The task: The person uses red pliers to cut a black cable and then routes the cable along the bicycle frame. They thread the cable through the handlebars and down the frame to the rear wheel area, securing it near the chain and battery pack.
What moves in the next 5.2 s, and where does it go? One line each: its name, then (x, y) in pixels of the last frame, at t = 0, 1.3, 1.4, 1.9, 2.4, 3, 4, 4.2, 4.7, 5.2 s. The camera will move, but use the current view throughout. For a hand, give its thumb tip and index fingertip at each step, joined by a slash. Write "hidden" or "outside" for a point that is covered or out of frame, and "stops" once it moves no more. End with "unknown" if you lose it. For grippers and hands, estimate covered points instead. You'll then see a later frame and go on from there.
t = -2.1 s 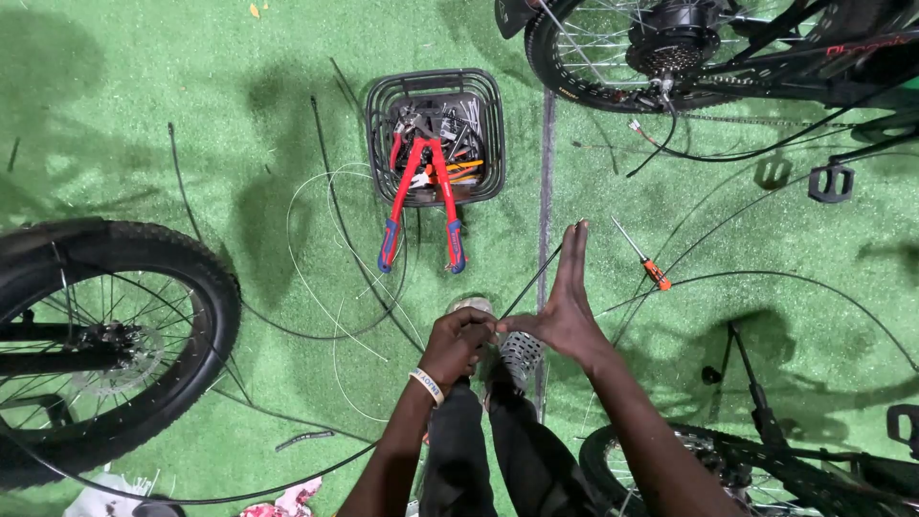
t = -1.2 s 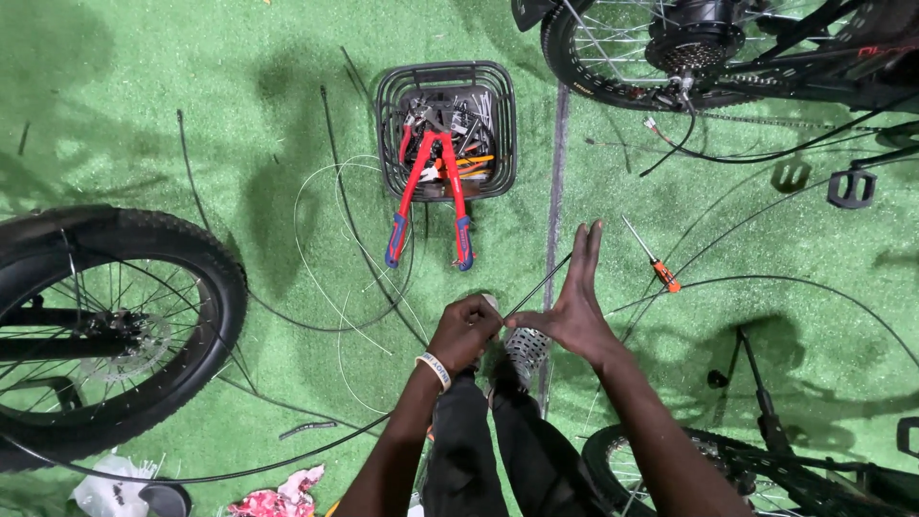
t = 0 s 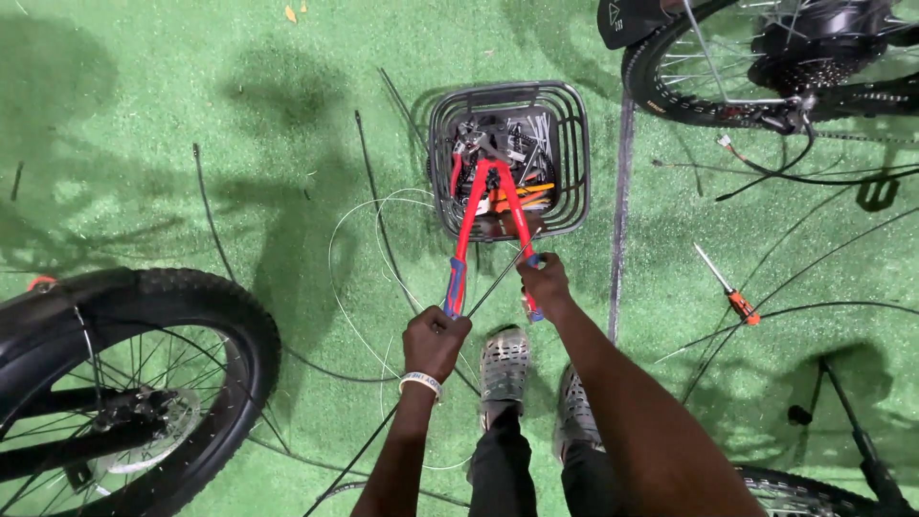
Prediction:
red long-handled cutting pliers: (492, 194) (683, 337) (688, 342) (653, 323) (669, 326) (633, 304) (677, 288) (713, 277) (766, 252) (770, 246)
long black cable: (388, 418) (604, 395) (618, 404) (672, 377) (666, 381) (464, 424) (501, 360) (507, 321) (497, 248) (450, 222)
left hand: (462, 326)/(453, 337) (574, 409)/(575, 418) (592, 413)/(597, 420) (655, 389)/(646, 404) (649, 393)/(639, 408) (620, 351)/(611, 364) (620, 297)/(611, 308) (630, 254)/(625, 267) (661, 211)/(644, 216) (657, 191)/(636, 195)
right hand: (524, 265)/(539, 261) (669, 444)/(671, 440) (665, 448)/(673, 447) (662, 387)/(646, 379) (689, 426)/(662, 419) (630, 383)/(622, 376) (677, 367)/(666, 379) (751, 374)/(732, 392) (806, 311)/(796, 290) (786, 314)/(777, 278)

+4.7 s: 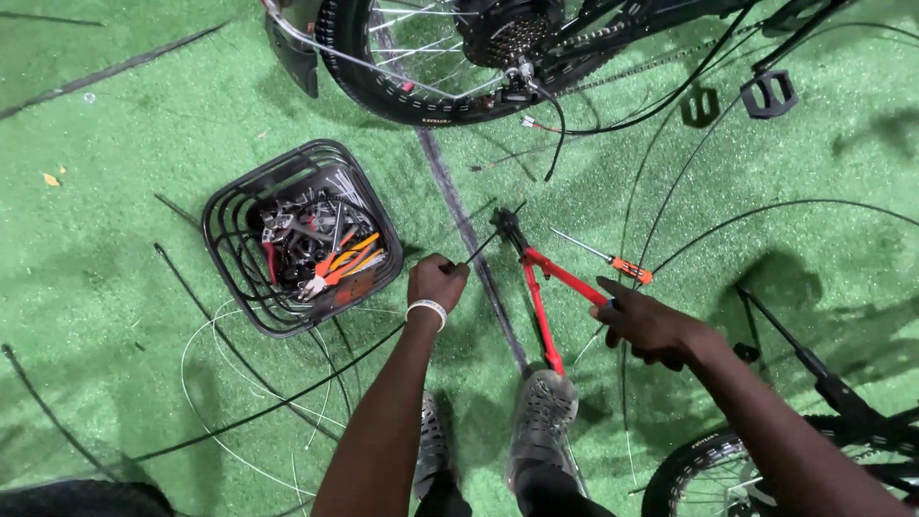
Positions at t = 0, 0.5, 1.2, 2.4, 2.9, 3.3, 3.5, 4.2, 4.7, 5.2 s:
red long-handled cutting pliers: (543, 276) (550, 266) (579, 220) (551, 218) (538, 205) (537, 209) (541, 206) (543, 218) (545, 214) (544, 208)
long black cable: (323, 381) (276, 376) (315, 304) (306, 293) (300, 284) (310, 291) (312, 290) (314, 294) (318, 290) (321, 288)
left hand: (461, 272)/(456, 278) (459, 250)/(451, 258) (465, 207)/(458, 212) (469, 196)/(463, 203) (472, 186)/(462, 202) (478, 184)/(470, 184) (486, 186)/(470, 185) (483, 197)/(476, 198) (482, 194)/(475, 199) (489, 186)/(484, 192)
right hand: (597, 314)/(602, 286) (595, 317)/(582, 283) (636, 244)/(617, 222) (605, 216)/(587, 212) (637, 191)/(608, 200) (597, 175)/(606, 202) (612, 166)/(596, 188) (633, 241)/(618, 237) (616, 203)/(613, 242) (626, 234)/(614, 237)

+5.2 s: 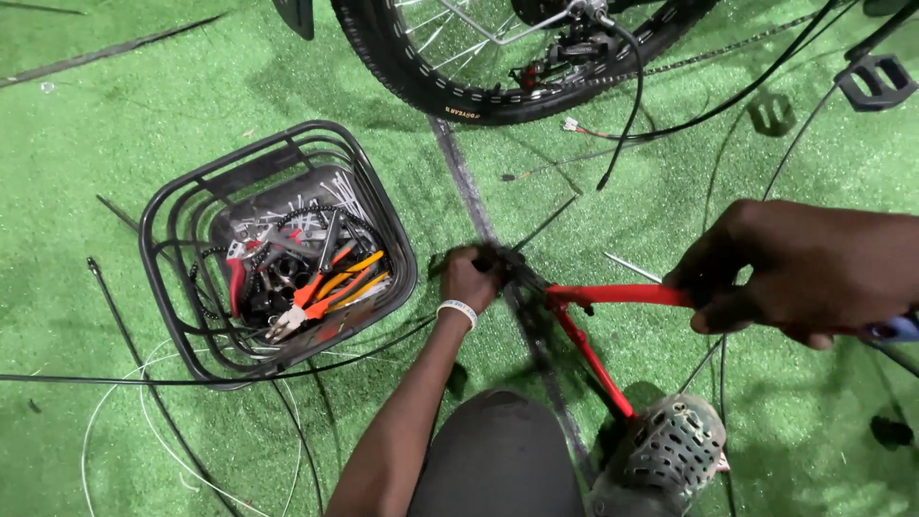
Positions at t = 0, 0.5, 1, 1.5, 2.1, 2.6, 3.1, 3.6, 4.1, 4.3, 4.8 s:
red long-handled cutting pliers: (586, 309) (584, 328) (592, 351) (586, 358) (580, 367) (561, 370) (544, 366) (565, 346) (517, 350) stops
long black cable: (287, 376) (281, 367) (260, 382) (262, 378) (250, 374) (229, 383) (217, 383) (198, 379) (186, 378) (185, 391) (190, 402)
left hand: (508, 262)/(502, 268) (499, 265)/(490, 274) (492, 266)/(485, 271) (493, 273)/(487, 276) (488, 275)/(484, 278) (479, 280)/(473, 283) (470, 284)/(470, 283) (468, 289)/(469, 284) (514, 320)/(509, 303) (524, 325)/(516, 310) (505, 344)/(492, 325)
right hand: (714, 364)/(691, 362) (711, 403)/(678, 372) (694, 430)/(661, 391) (662, 468)/(655, 415) (631, 461)/(627, 395) (617, 458)/(608, 404) (575, 487)/(577, 428) (624, 422)/(623, 378) (527, 329)/(533, 302) (516, 326)/(535, 317) (490, 350)/(499, 337)

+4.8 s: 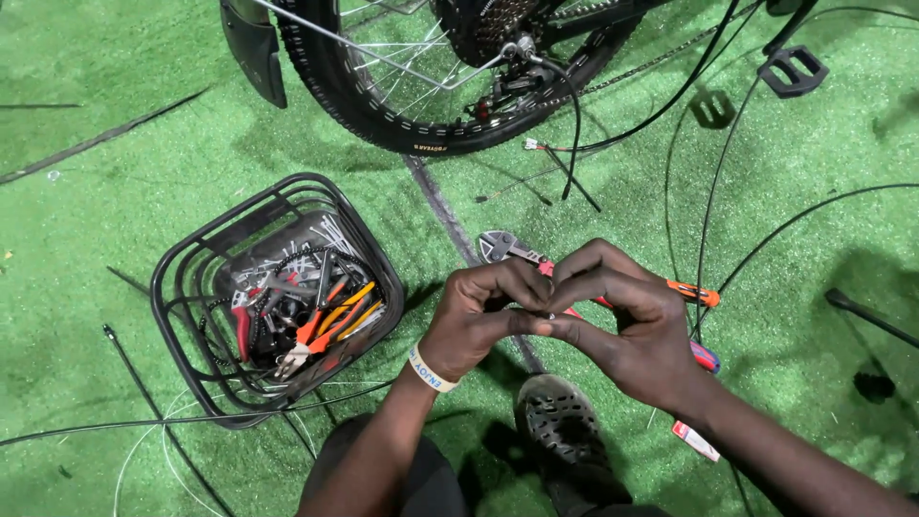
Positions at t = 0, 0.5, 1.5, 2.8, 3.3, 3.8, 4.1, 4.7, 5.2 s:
long black cable: (280, 411) (317, 398) (475, 297) (472, 259) (471, 298) (418, 39) (449, 167) (326, 9) outside
left hand: (547, 325)/(533, 310) (508, 336)/(499, 317) (455, 310)/(462, 322) (393, 311)/(396, 318) (425, 320)/(428, 330) (327, 255)/(336, 262) (464, 312)/(489, 294) (406, 261)/(429, 260) (186, 314)/(182, 339)
right hand: (538, 326)/(545, 312) (499, 320)/(505, 313) (721, 138)/(699, 147) (670, 178)/(670, 174) (498, 299)/(501, 284) (574, 211)/(573, 225) (460, 284)/(462, 258) (425, 297)/(421, 245) (387, 258)/(395, 226)

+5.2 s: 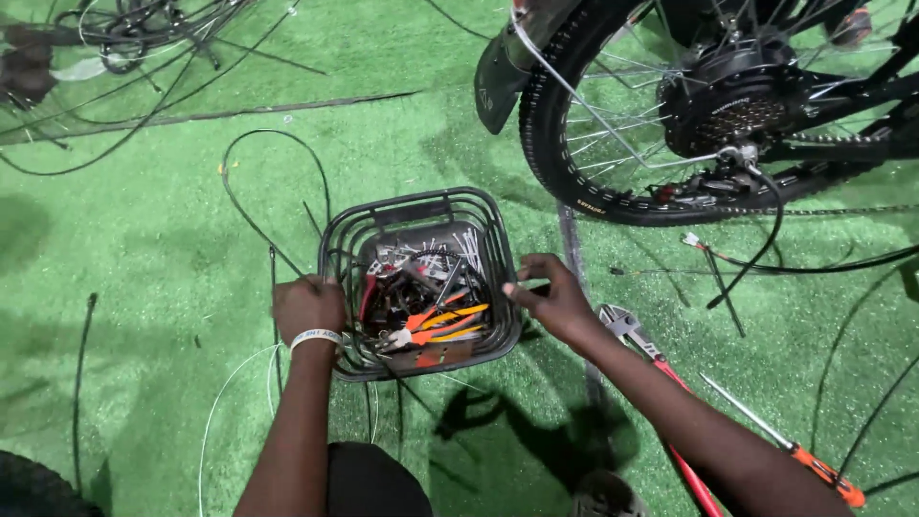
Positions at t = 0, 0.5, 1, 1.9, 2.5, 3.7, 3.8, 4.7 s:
long black cable: (258, 132) (311, 150) (569, 51) (762, 179) (918, 256) hidden hidden hidden
black wire basket of tools: (419, 284) (479, 319) (743, 422) (818, 449) (840, 362) stops
left hand: (332, 275)/(319, 293) (382, 321)/(392, 322) (566, 361)/(575, 370) (675, 379)/(668, 380) (822, 367)/(786, 395) unknown
right hand: (512, 288)/(525, 262) (570, 292)/(561, 307) (874, 469)/(838, 496) outside (851, 418)/(823, 397) unknown

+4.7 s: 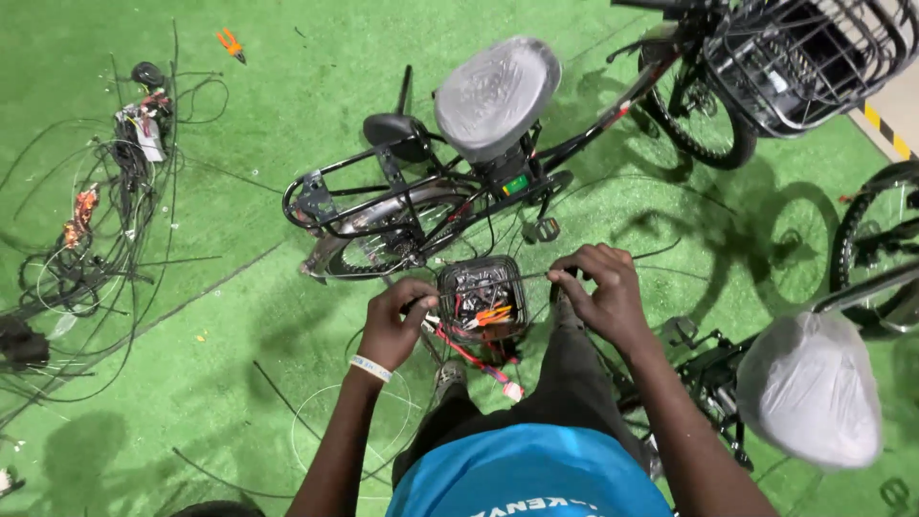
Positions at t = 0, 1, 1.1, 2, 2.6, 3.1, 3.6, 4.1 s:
long black cable: (481, 284) (584, 163) (560, 150) (436, 141) (463, 154) (489, 130) (541, 71) (585, 62)
black electric bicycle with front basket: (524, 169) (524, 169) (524, 169) (565, 95) (585, 58) (596, 53) (632, 44) (656, 35)
left hand: (435, 298)/(439, 293) (566, 171)/(566, 173) (533, 162)/(525, 165) (539, 91)/(534, 92) (560, 95)/(556, 102) (571, 73)/(565, 84) (638, 49)/(642, 46) (670, 42)/(675, 41)
right hand: (547, 274)/(552, 271) (617, 148)/(618, 148) (634, 131)/(637, 130) (547, 52)/(560, 11) (635, 55)/(651, 62) (762, 22)/(782, 45) outside outside

